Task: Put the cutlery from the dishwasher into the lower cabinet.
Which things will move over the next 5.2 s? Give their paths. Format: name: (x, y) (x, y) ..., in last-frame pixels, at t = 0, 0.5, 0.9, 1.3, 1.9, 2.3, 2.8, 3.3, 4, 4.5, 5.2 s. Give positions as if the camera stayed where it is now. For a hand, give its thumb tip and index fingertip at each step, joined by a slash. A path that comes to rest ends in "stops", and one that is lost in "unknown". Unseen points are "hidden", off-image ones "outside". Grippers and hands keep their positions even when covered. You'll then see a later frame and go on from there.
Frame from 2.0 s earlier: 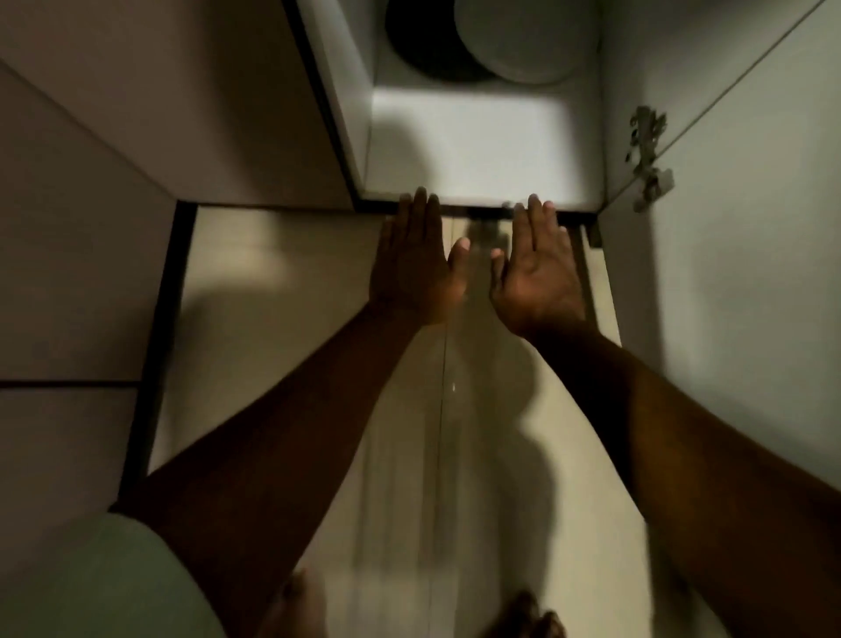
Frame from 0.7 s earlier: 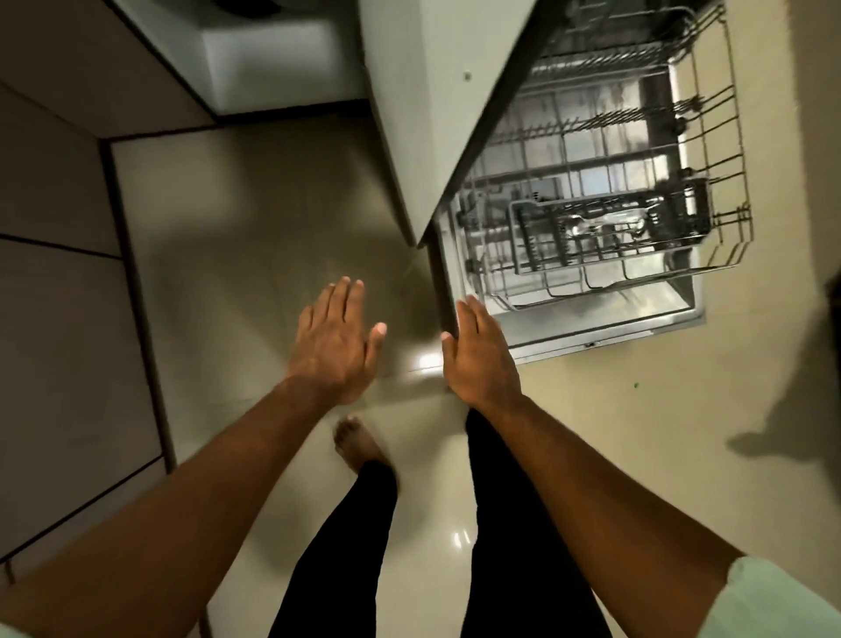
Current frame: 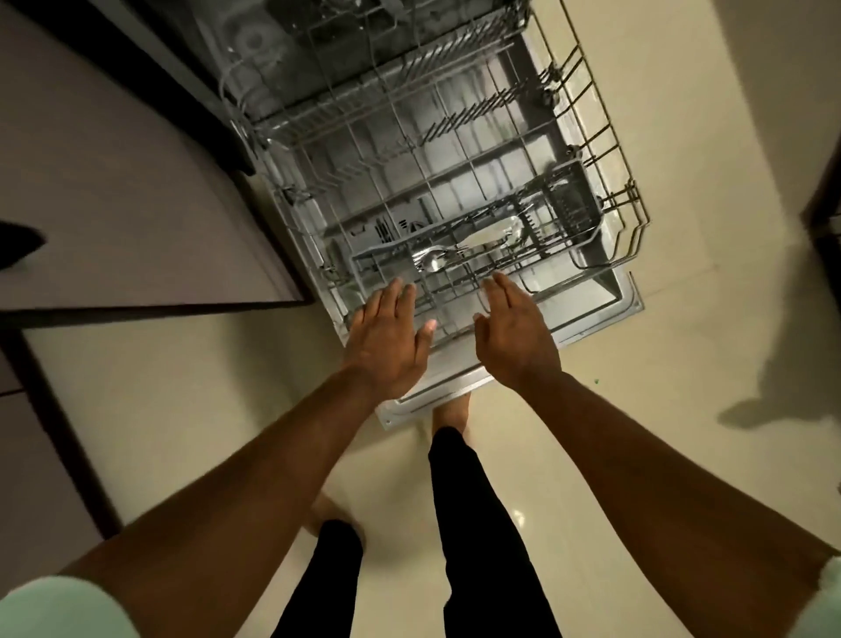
steel spoon: (463, 250) (465, 247) (467, 245) (469, 243) (467, 243) (468, 255) (344, 362) (84, 491) (50, 266) (88, 163) (99, 114)
steel fork with pink label: hidden hidden hidden (469, 258) (469, 255) (467, 267) (359, 367) (132, 478) (84, 275) (110, 169) (117, 132)
left hand: (429, 318)/(410, 282) (450, 263)/(449, 238) (443, 256)/(446, 237) (441, 260)/(444, 237) (443, 254)/(444, 230) (428, 266)/(427, 264) (304, 372)/(303, 378) (42, 504)/(46, 517) (21, 300)/(16, 280) (65, 184)/(68, 184) (71, 139)/(86, 153)
right hand: (476, 319)/(489, 277) (490, 247)/(477, 222) (491, 239)/(480, 230) (494, 235)/(483, 229) (498, 233)/(485, 221) (505, 257)/(496, 255) (395, 360)/(385, 358) (139, 473)/(127, 479) (99, 258)/(95, 260) (138, 156)/(118, 164) (120, 113)/(120, 117)

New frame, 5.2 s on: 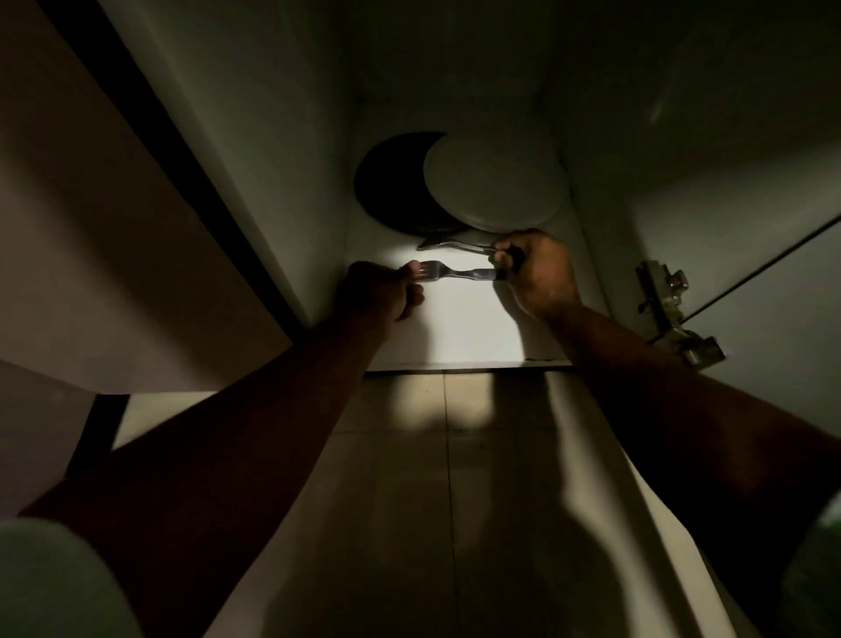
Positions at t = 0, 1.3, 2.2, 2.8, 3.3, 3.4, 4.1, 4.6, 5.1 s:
steel fork with pink label: (460, 274) (475, 269) (479, 275) stops
left hand: (414, 260)/(416, 284) (444, 298)/(429, 268) unknown
right hand: (502, 254)/(495, 259) (517, 267)/(515, 237) unknown

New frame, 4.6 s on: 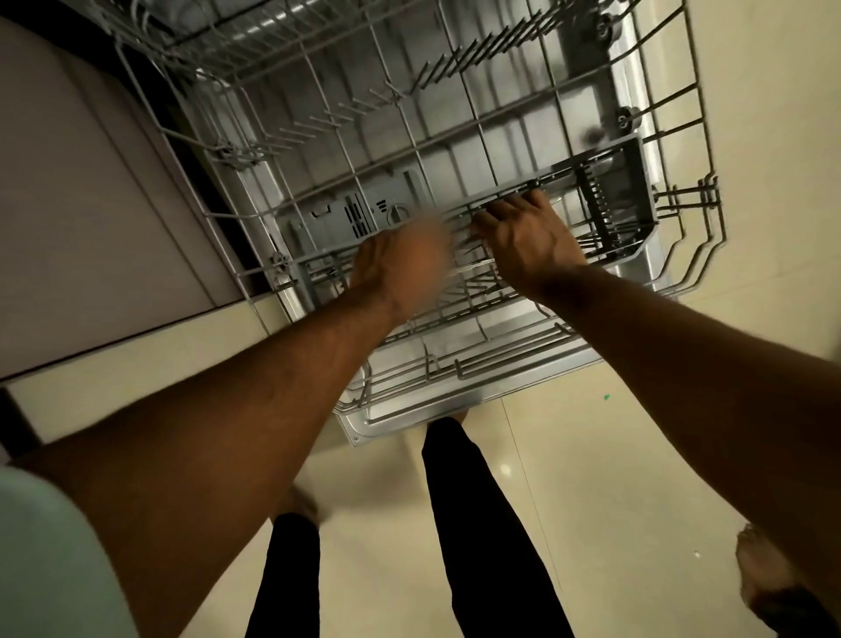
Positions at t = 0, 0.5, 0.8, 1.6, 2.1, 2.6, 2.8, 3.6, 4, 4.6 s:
steel fork with pink label: (461, 241) (450, 244) (444, 244) (176, 502) outside outside outside outside outside outside
steel table knife: hidden (465, 267) (470, 270) (285, 478) (12, 570) outside outside (23, 61) (27, 73) (33, 64)
left hand: (439, 249)/(447, 238) (409, 260)/(416, 251) (406, 268)/(404, 262) (149, 527)/(158, 506) outside outside outside outside outside outside
right hand: (491, 235)/(476, 218) (503, 225)/(487, 211) (511, 219)/(497, 198) (359, 483)/(327, 453) (63, 569)/(45, 549) outside outside (43, 63)/(43, 61) (37, 72)/(37, 60) (41, 58)/(37, 43)

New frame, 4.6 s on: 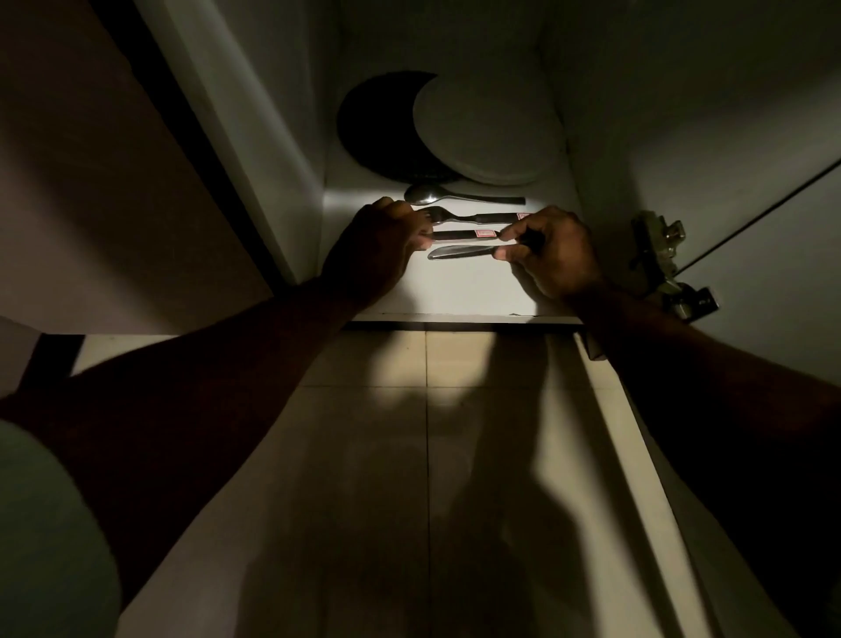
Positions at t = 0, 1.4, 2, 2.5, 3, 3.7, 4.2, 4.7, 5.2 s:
steel table knife: (486, 251) (503, 256) stops
left hand: (421, 240)/(421, 237) (410, 373)/(370, 294) unknown
right hand: (495, 250)/(500, 238) (525, 380)/(559, 317) unknown

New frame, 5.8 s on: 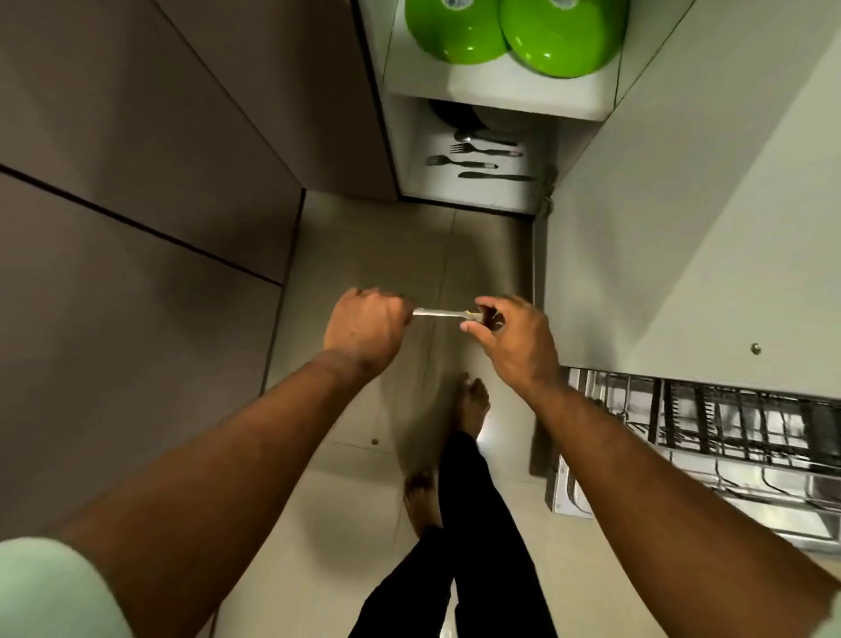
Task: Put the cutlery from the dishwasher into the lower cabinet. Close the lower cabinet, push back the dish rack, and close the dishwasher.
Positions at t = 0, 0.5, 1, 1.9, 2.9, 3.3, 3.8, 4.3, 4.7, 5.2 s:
steel spoon: (448, 313) (461, 240) (467, 194) (472, 184) (472, 184) (472, 184) (472, 184) (472, 184) (472, 184) hidden
cabinet door with black handle: (696, 217) (696, 217) (696, 217) (696, 217) (696, 217) (696, 217) (720, 176) (646, 114) (559, 69) (533, 54)
left hand: (408, 307)/(404, 314) (431, 236)/(435, 230) (439, 190)/(439, 188) (449, 271)/(424, 241) (559, 191)/(488, 125) (744, 174)/(710, 122) outside/(797, 213) (636, 104)/(633, 173) outside/(398, 60) outside
right hand: (463, 323)/(476, 300) (479, 244)/(489, 232) (471, 196)/(487, 190) (476, 275)/(503, 256) (782, 237)/outside unknown

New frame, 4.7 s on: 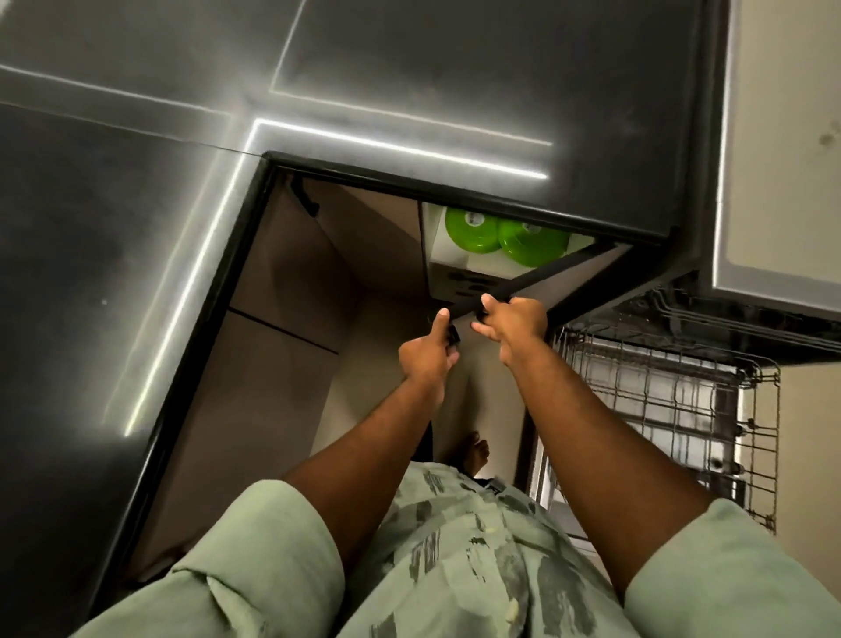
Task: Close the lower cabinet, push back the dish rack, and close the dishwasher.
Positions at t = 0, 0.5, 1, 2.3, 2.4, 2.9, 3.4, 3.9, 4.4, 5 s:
cabinet door with black handle: (519, 292) (511, 279) (502, 279) (499, 264) stops
left hand: (451, 316)/(453, 341) (423, 273)/(429, 279) (425, 224)/(423, 235) (474, 308)/(449, 291) (476, 326)/(450, 305) (493, 420)/(464, 390) (543, 585)/(506, 529) outside/(636, 619) outside/(702, 593) (748, 582)/(706, 546)
right hand: (479, 302)/(486, 305) (466, 255)/(473, 265) (467, 239)/(480, 235) (526, 304)/(552, 289) (532, 323)/(557, 306) (551, 422)/(573, 390) (584, 581)/(609, 538) outside/(768, 633) outside/(808, 619) (798, 596)/(789, 559)

